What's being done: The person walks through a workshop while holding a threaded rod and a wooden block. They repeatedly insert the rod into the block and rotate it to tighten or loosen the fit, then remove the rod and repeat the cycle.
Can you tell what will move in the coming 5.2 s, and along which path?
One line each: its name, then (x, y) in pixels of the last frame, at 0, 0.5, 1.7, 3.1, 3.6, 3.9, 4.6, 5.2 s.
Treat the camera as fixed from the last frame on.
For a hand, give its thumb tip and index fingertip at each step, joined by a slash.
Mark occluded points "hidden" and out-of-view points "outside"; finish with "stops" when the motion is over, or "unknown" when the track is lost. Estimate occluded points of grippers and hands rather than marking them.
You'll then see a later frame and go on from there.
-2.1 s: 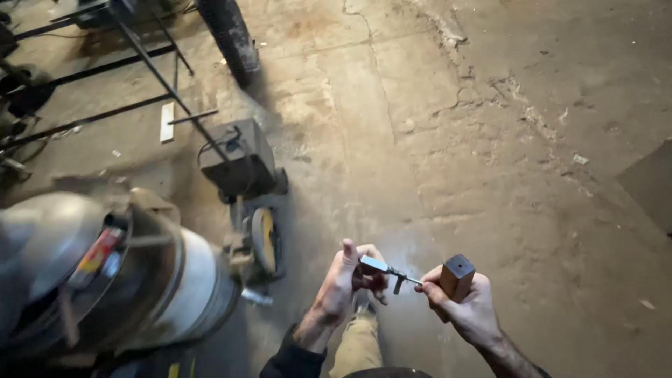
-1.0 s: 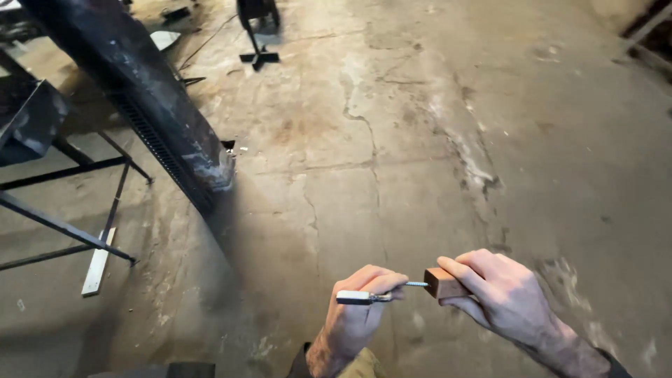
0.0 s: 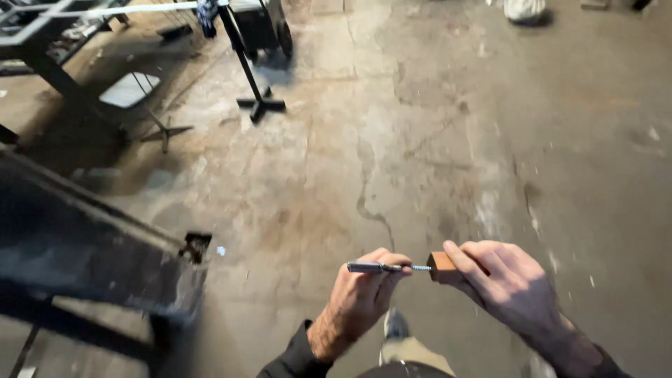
metal threaded rod with handle: (388, 268) (393, 55) outside outside outside outside outside outside
reddish wooden block: (454, 268) (435, 62) outside outside outside outside outside outside
left hand: (407, 272)/(409, 265) (403, 56)/(404, 53) outside outside outside outside outside outside
right hand: (456, 271)/(449, 243) (430, 72)/(432, 44) outside outside outside outside outside outside

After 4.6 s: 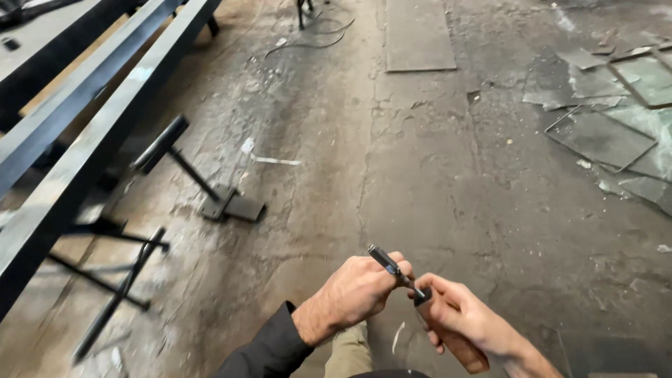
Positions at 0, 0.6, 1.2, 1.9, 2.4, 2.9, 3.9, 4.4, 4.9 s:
metal threaded rod with handle: (396, 271) (363, 70) outside outside outside outside outside outside outside
reddish wooden block: (452, 332) (398, 106) (406, 1) outside outside outside outside outside outside
left hand: (387, 292)/(404, 285) (364, 80)/(368, 71) outside outside outside outside outside outside outside
right hand: (431, 307)/(410, 297) (384, 117)/(391, 94) (402, 11)/outside outside outside outside outside outside outside

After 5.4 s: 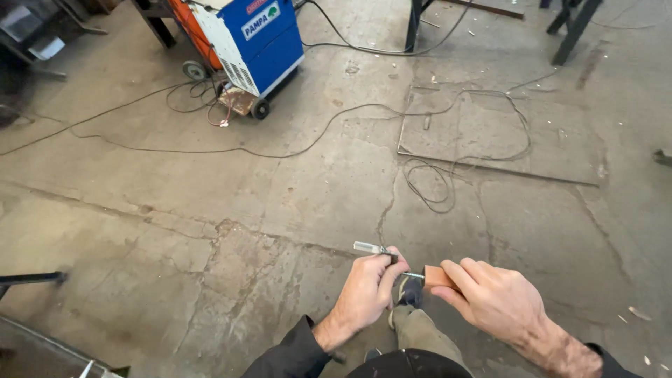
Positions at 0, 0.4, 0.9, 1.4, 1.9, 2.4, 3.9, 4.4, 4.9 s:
metal threaded rod with handle: (386, 256) (349, 127) (324, 64) (289, 18) outside outside outside outside outside
reddish wooden block: (446, 279) (399, 144) (366, 66) (328, 31) (324, 19) outside outside outside outside
left hand: (400, 269)/(403, 276) (358, 133)/(363, 134) (340, 48)/(336, 77) (303, 7)/(306, 14) outside outside outside outside outside
right hand: (438, 288)/(448, 265) (392, 154)/(398, 127) (360, 78)/(366, 50) (323, 31)/(333, 37) (316, 25)/(330, 18) outside outside outside outside

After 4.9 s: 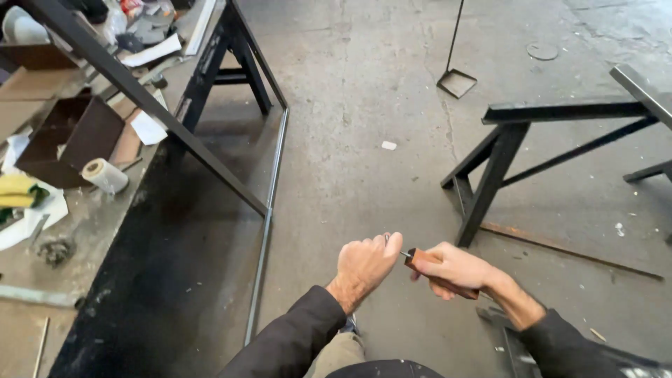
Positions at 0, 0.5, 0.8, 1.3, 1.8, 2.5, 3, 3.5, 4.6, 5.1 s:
metal threaded rod with handle: (403, 253) (356, 148) (359, 114) (380, 76) (379, 74) (373, 69) (379, 65) (372, 72) (378, 75) (380, 74)
reddish wooden block: (439, 273) (385, 161) (381, 122) (397, 81) (395, 90) (388, 89) (391, 83) (388, 90) (391, 91) (395, 91)
left hand: (385, 234)/(386, 249) (346, 151)/(344, 160) (346, 112)/(347, 120) (368, 74)/(369, 82) (370, 57)/(369, 71) (363, 57)/(364, 57) (368, 57)/(367, 66) (362, 65)/(361, 73) (368, 71)/(366, 78) (369, 69)/(368, 77)
right hand: (417, 262)/(420, 282) (394, 158)/(400, 157) (392, 129)/(396, 123) (402, 82)/(408, 79) (378, 98)/(395, 98) (377, 100)/(392, 102) (395, 87)/(400, 81) (376, 94)/(387, 101) (393, 96)/(403, 92) (395, 99)/(405, 88)

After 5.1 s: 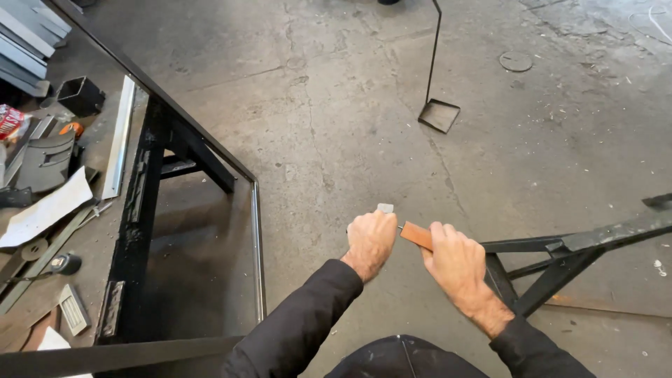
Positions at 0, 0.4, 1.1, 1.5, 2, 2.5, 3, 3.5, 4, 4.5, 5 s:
metal threaded rod with handle: (399, 227) (400, 236) (399, 244) (400, 248) (403, 253) (409, 251) (405, 238) (407, 224) (409, 212) (413, 214) (418, 215)
reddish wooden block: (421, 237) (418, 248) (415, 250) (417, 279) (431, 266) (430, 257) (426, 240) (434, 253) (435, 212) (434, 256) (442, 221)
left hand: (382, 222)/(381, 233) (385, 223)/(386, 236) (386, 238)/(383, 248) (390, 234)/(389, 250) (399, 264)/(414, 219) (412, 235)/(387, 252) (402, 217)/(388, 245) (409, 227)/(393, 231) (396, 201)/(390, 226) (419, 229)/(396, 229) (406, 197)/(397, 221)
right hand: (424, 248)/(438, 236) (414, 266)/(432, 265) (427, 258)/(434, 252) (405, 291)/(411, 286) (419, 281)/(437, 281) (417, 273)/(436, 267) (421, 247)/(438, 244) (426, 279)/(445, 263) (447, 219)/(453, 207) (421, 277)/(446, 276) (446, 227)/(461, 221)

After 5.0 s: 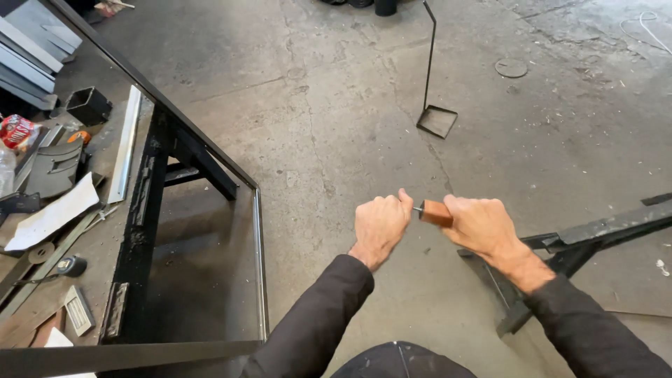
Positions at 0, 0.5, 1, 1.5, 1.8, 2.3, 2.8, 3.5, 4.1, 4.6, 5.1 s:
metal threaded rod with handle: (416, 209) (421, 213) (422, 234) (415, 214) (418, 223) (415, 214) (411, 199) (400, 200) (404, 208) (403, 208) (398, 208)
reddish wooden block: (440, 215) (447, 218) (444, 244) (439, 217) (448, 238) (450, 231) (451, 219) (457, 216) (468, 222) stops
left hand: (404, 191)/(396, 216) (409, 197)/(402, 219) (422, 223)/(402, 218) (400, 217)/(398, 201) (407, 203)/(395, 218) (407, 192)/(391, 209) (400, 177)/(386, 200) (383, 177)/(369, 203) (382, 182)/(369, 216) (383, 187)/(371, 215) (376, 184)/(364, 220)
right hand: (444, 221)/(459, 215) (450, 226)/(467, 218) (440, 273)/(458, 265) (453, 219)/(459, 217) (438, 258)/(460, 260) (448, 247)/(469, 255) (453, 226)/(468, 245) (481, 211)/(476, 237) (505, 217)/(477, 220) (506, 232)/(499, 228) (491, 240)/(490, 209)

